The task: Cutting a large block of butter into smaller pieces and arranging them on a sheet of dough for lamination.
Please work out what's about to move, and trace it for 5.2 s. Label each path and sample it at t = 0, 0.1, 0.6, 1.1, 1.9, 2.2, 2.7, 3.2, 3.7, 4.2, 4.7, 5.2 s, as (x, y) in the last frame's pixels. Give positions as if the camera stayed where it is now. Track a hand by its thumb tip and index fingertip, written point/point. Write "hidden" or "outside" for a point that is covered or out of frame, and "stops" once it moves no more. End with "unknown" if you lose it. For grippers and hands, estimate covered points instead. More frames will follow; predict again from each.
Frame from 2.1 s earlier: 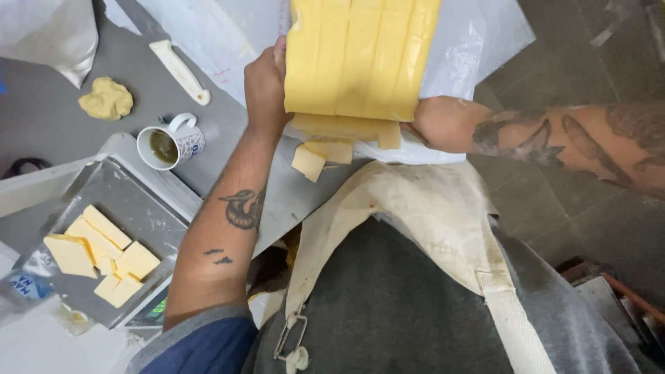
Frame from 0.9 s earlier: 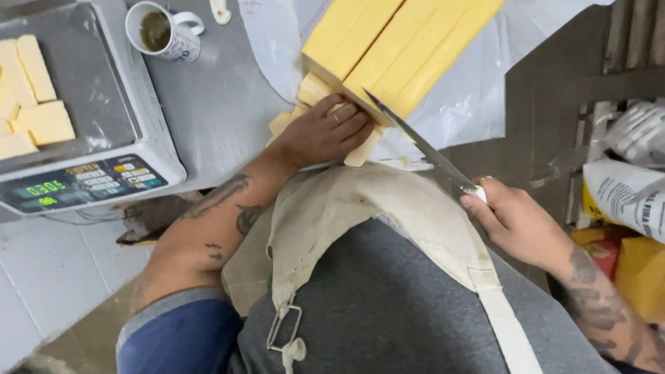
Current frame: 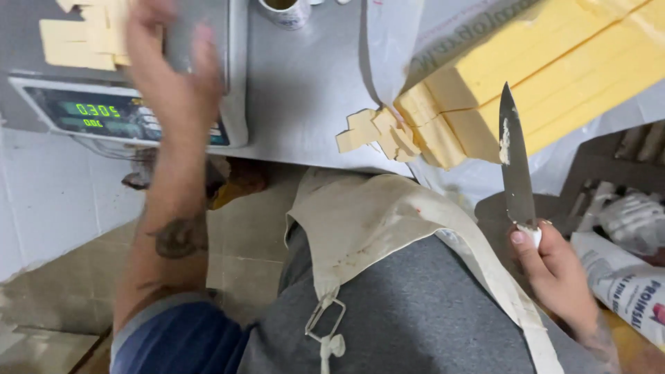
white-handled chef's knife: (517, 177) (522, 174) (543, 176) (509, 183) (552, 201) (556, 189) (499, 187) (458, 202) (584, 209) (609, 145) (564, 161) hidden
small butter slice: (356, 132) (356, 132) (329, 106) hidden hidden hidden hidden hidden hidden hidden hidden hidden
handful of butter offcuts: (395, 135) (395, 135) (395, 135) (395, 135) (394, 134) (388, 136) (383, 126) (346, 138) (335, 109) (451, 87) (395, 104) (47, 4)
left hand: (211, 37)/(158, 25) (302, 85)/(290, 69) (317, 96)/(324, 77) (144, 19)/(136, 2) (408, 136)/(391, 115) (408, 147)/(387, 114) (396, 138)/(389, 87) (356, 133)/(350, 130) (347, 94)/(334, 93) (434, 76)/(435, 67) (337, 73)/(395, 86) outside
right hand: (519, 233)/(520, 249) (520, 234)/(518, 247) (533, 238)/(536, 258) (497, 243)/(499, 259) (535, 254)/(529, 260) (544, 249)/(543, 262) (478, 247)/(478, 265) (423, 251)/(417, 273) (523, 246)/(512, 247) (562, 196)/(552, 199) (558, 203)/(528, 204) (484, 185)/(482, 185)

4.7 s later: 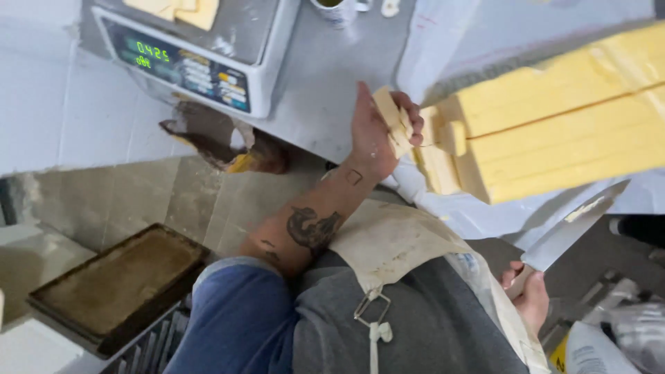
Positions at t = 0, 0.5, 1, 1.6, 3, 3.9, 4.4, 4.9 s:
pile of butter slices: (177, 9) (177, 9) outside outside outside outside (227, 5) (263, 61)
handful of butter offcuts: (395, 122) outside hidden hidden hidden hidden hidden hidden
left hand: (358, 82)/(405, 108) outside outside outside outside (174, 23)/outside (193, 29)/outside (216, 77)/outside
right hand: (542, 273)/(513, 266) (473, 231)/(472, 230) outside outside outside outside outside (264, 69)/(277, 49)

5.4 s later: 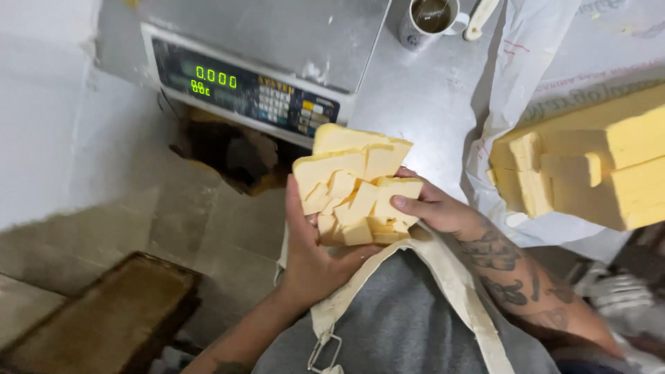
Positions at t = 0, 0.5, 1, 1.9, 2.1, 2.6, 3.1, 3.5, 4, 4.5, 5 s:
pile of butter slices: (355, 185) outside outside outside outside outside outside outside outside outside outside
left hand: (383, 257)/(292, 181) (225, 348)/(219, 318) outside outside outside outside outside outside outside outside outside
right hand: (388, 204)/(370, 174) (290, 300)/(275, 277) outside outside outside outside outside outside outside outside outside

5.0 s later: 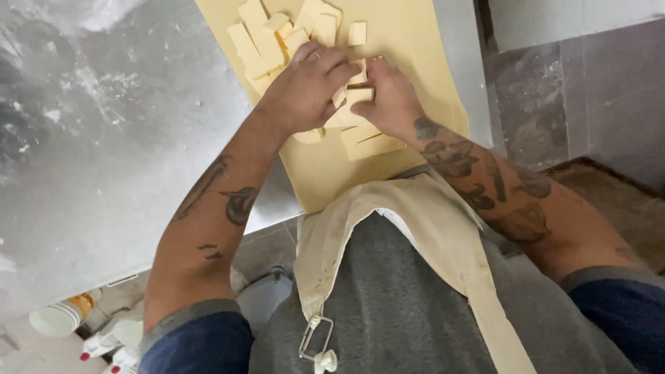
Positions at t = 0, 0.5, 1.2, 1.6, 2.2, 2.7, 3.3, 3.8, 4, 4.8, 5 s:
pile of butter slices: (279, 36) (279, 36) (279, 36) (332, 54) (297, 65) stops
wide rectangular butter slab: (343, 116) (343, 116) (451, 70) (573, 124) (573, 124) (573, 124) (458, 106) (444, 106) (447, 103) (425, 105) (424, 106)
long butter strip: (355, 73) (337, 69) (413, 21) (466, 79) (481, 108) (417, 115) (403, 114) (404, 114) (398, 114) stops
long butter strip: hidden hidden hidden (374, 127) (360, 108) (360, 108) (360, 108) (360, 108) (344, 114) (380, 128) (378, 132)
small butter chunk: hidden hidden hidden hidden hidden hidden hidden hidden hidden (317, 131) (332, 131)
small square butter piece: hidden hidden hidden hidden (307, 125) (307, 125) (307, 125) (307, 125) (307, 125) (307, 125) (331, 126)
left hand: (327, 102)/(356, 72) (320, 72)/(291, 23) (420, 142)/(418, 107) (356, 45)/(324, 23) (402, 135)/(404, 123) (403, 113)/(394, 115) (395, 109)/(389, 96) (398, 107)/(370, 103) (334, 105)/(317, 92) (394, 167)/(376, 107) (319, 127)/(306, 107)
right hand: (356, 107)/(370, 84) (349, 70)/(355, 58) outside/(439, 9) (477, 55)/(477, 39) (489, 88)/(486, 82) (413, 112)/(399, 75) (419, 147)/(407, 76) (425, 153)/(403, 79) (423, 121)/(429, 68) (408, 147)/(416, 94) (409, 136)/(417, 91)

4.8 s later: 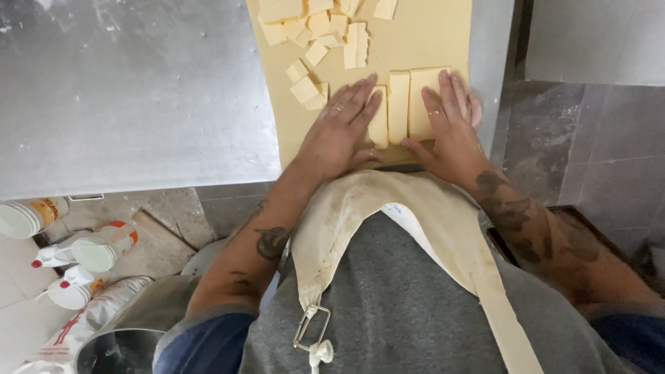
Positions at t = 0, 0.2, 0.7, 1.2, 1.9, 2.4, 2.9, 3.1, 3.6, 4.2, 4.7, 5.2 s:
pile of butter slices: (312, 23) (312, 23) (312, 23) (312, 23) (312, 23) (333, 11) (318, 14) (318, 14) (326, 11) (337, 6) (345, 31) (345, 31)
small butter chunk: (315, 102) (330, 106) (374, 119) (370, 86) (377, 80) stops
small square butter piece: (304, 90) (328, 98) (395, 121) (436, 132) (448, 133) (392, 48) hidden hidden hidden hidden hidden hidden
stepped butter strip: hidden hidden hidden hidden hidden hidden (328, 79) (349, 110) (346, 115) stops
notched square butter slab: hidden hidden hidden hidden hidden hidden hidden hidden hidden (303, 12) (315, 11) (268, 55)
left hand: (382, 160)/(381, 94) (319, 99)/(310, 74) (392, 109)/(393, 86) (373, 89)/(374, 75) (325, 106)/(324, 84) (322, 24)/outside (326, 114)/(328, 98) (368, 156)/(346, 107) (333, 76)/(298, 16) (322, 11)/outside (319, 32)/outside (276, 52)/(258, 33)
right hand: (401, 144)/(424, 92) (404, 132)/(425, 89) (394, 131)/(403, 88) (439, 124)/(433, 118) (449, 130)/(447, 114) (411, 22)/(399, 12) (451, 71)/(437, 64) (437, 92)/(436, 72) (369, 15)/outside (377, 5)/outside (411, 100)/(402, 92) (446, 135)/(435, 123)

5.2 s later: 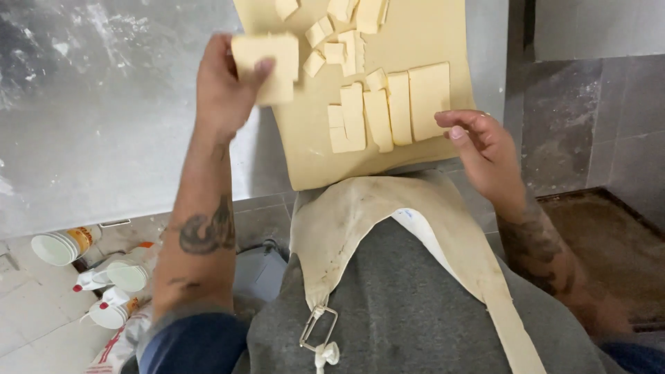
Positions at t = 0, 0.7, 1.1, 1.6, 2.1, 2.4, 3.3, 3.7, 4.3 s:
stepped butter strip: (348, 119) (348, 119) (348, 119) (348, 119) (337, 131) (338, 134) (353, 106) (358, 126) (351, 130)
notched square butter slab: (266, 68) (313, 142) (332, 127) (317, 92) (285, 125) (283, 121) (251, 86) stops
left hand: (274, 64)/(255, 47) (314, 136)/(312, 112) (335, 118)/(336, 95) (308, 79)/(309, 59) (267, 117)/(268, 102) (263, 112)/(263, 96) (362, 151)/(372, 132) (380, 166)/(353, 127) (336, 124)/(331, 114)
right hand: (452, 128)/(440, 117) (412, 121)/(411, 104) (414, 119)/(415, 101) (368, 146)/(375, 97) (351, 152)/(336, 103) (350, 161)/(325, 100) (422, 144)/(426, 122) (409, 142)/(412, 123) (353, 119)/(343, 101)

